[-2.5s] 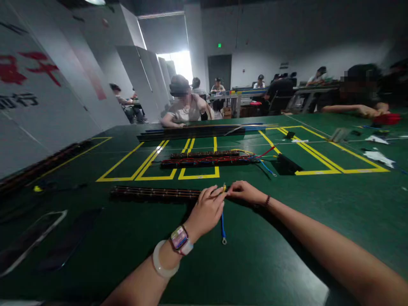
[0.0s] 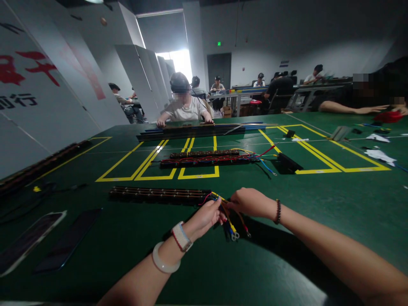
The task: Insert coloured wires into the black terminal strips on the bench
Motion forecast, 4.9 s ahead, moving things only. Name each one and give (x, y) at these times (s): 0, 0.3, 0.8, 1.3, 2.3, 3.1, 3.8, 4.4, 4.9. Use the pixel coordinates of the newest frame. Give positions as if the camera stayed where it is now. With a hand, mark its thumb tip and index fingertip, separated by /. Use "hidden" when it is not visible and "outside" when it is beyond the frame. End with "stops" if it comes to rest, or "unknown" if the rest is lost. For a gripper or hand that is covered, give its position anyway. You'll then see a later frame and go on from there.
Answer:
left hand: (222, 199)/(224, 207) (223, 198)/(224, 208) (222, 198)/(228, 202) (219, 199)/(227, 207) (225, 209)/(227, 212) (224, 205)/(221, 218) (214, 195)/(210, 196) (220, 201)/(223, 190) (225, 207)/(225, 209)
right hand: (229, 204)/(237, 209) (230, 189)/(239, 192) (227, 194)/(225, 190) (229, 208)/(221, 207) (200, 194)/(205, 194) (227, 195)/(228, 197) stops

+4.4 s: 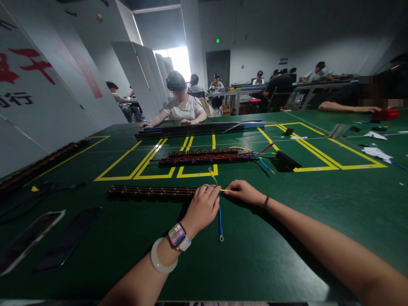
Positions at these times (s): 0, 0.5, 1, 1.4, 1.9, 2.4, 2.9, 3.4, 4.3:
left hand: (219, 199)/(222, 188) (223, 205)/(223, 207) (221, 202)/(219, 210) (223, 198)/(224, 204) (220, 194)/(223, 205) (221, 195)/(224, 206) (220, 196)/(222, 205) (221, 197)/(226, 207) (220, 199)/(225, 207)
right hand: (225, 193)/(226, 195) (225, 193)/(224, 195) (220, 207)/(226, 201) (221, 200)/(224, 199) (222, 206)/(220, 202) (222, 203)/(231, 205) (228, 197)/(236, 202) (228, 185)/(235, 186) (224, 200)/(216, 193)

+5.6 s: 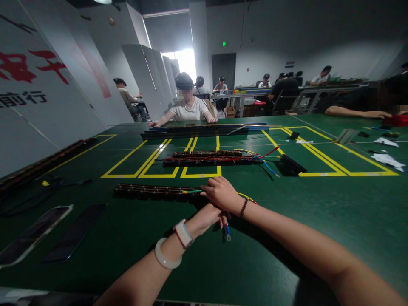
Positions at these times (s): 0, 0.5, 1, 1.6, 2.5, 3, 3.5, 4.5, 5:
black terminal strip with yellow and blue leads: (166, 191) (167, 192) (166, 192) (166, 192) (165, 192) (166, 189) (198, 167) stops
black terminal strip with red wiring: (210, 160) (210, 160) (210, 160) (210, 160) (210, 160) (210, 160) (210, 160) (197, 162) (200, 161)
left hand: (229, 207)/(229, 214) (226, 204)/(224, 212) (224, 205)/(219, 209) (213, 194)/(213, 188) (233, 221)/(238, 220) (232, 221)/(237, 220) (232, 222)/(235, 220) stops
right hand: (202, 195)/(202, 190) (231, 194)/(233, 196) (230, 193)/(231, 194) (230, 193)/(230, 193) (207, 198)/(212, 186) (201, 191)/(208, 182) (221, 169)/(225, 161) (201, 167)/(206, 159) (201, 170)/(205, 159)

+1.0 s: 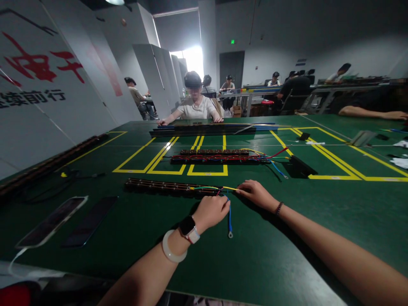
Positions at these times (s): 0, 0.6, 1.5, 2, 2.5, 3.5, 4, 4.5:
black terminal strip with yellow and blue leads: (174, 188) (174, 187) (173, 188) (174, 185) (205, 165) stops
black terminal strip with red wiring: (217, 159) (217, 159) (217, 159) (217, 159) (217, 159) (204, 160) stops
left hand: (231, 203)/(225, 207) (220, 191)/(220, 186) (240, 219)/(244, 219) (239, 219)/(243, 219) (239, 221)/(242, 219) (237, 218)/(239, 217) stops
right hand: (236, 192)/(237, 193) (237, 191)/(236, 192) (214, 196)/(219, 185) (208, 188)/(215, 180) (228, 167)/(232, 160) (207, 165)/(213, 157) stops

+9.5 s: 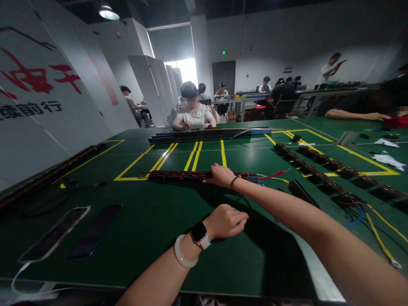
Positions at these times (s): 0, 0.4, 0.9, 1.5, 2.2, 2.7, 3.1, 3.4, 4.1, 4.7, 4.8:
black terminal strip with red wiring: (194, 177) (177, 185) (183, 185) (182, 186) (178, 187) (178, 188) (177, 190) (177, 190) (176, 187) stops
black plastic housing: (302, 194) (283, 198) (276, 207) (283, 208) (283, 208) (283, 208) (283, 208) (283, 208) (271, 186) stops
left hand: (245, 221)/(247, 221) (245, 226)/(241, 227) (239, 217)/(239, 215) (239, 204)/(241, 211) (239, 208)/(236, 209) (237, 207)/(242, 212) (238, 208)/(241, 212) (239, 206)/(240, 212) (240, 202)/(237, 209) (232, 199)/(234, 204) (234, 200)/(236, 204)
right hand: (201, 182)/(212, 174) (186, 191)/(197, 183) (236, 181)/(234, 181) (254, 193)/(248, 192) (244, 205)/(242, 201) (243, 205)/(243, 201) (240, 214)/(240, 206) (238, 209)/(240, 203) (238, 186)/(240, 185) (241, 204)/(232, 200) (237, 201)/(232, 198)

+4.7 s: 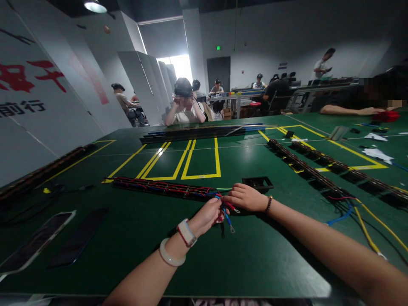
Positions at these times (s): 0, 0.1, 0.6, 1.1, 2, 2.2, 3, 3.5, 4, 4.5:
right hand: (232, 203)/(223, 199) (228, 200)/(223, 198) (203, 186)/(208, 187) (230, 192)/(228, 190) (225, 184)/(220, 174) (236, 186)/(229, 176) (226, 206)/(232, 206) (231, 194)/(232, 195) (229, 182)/(233, 183) (230, 202)/(222, 197)

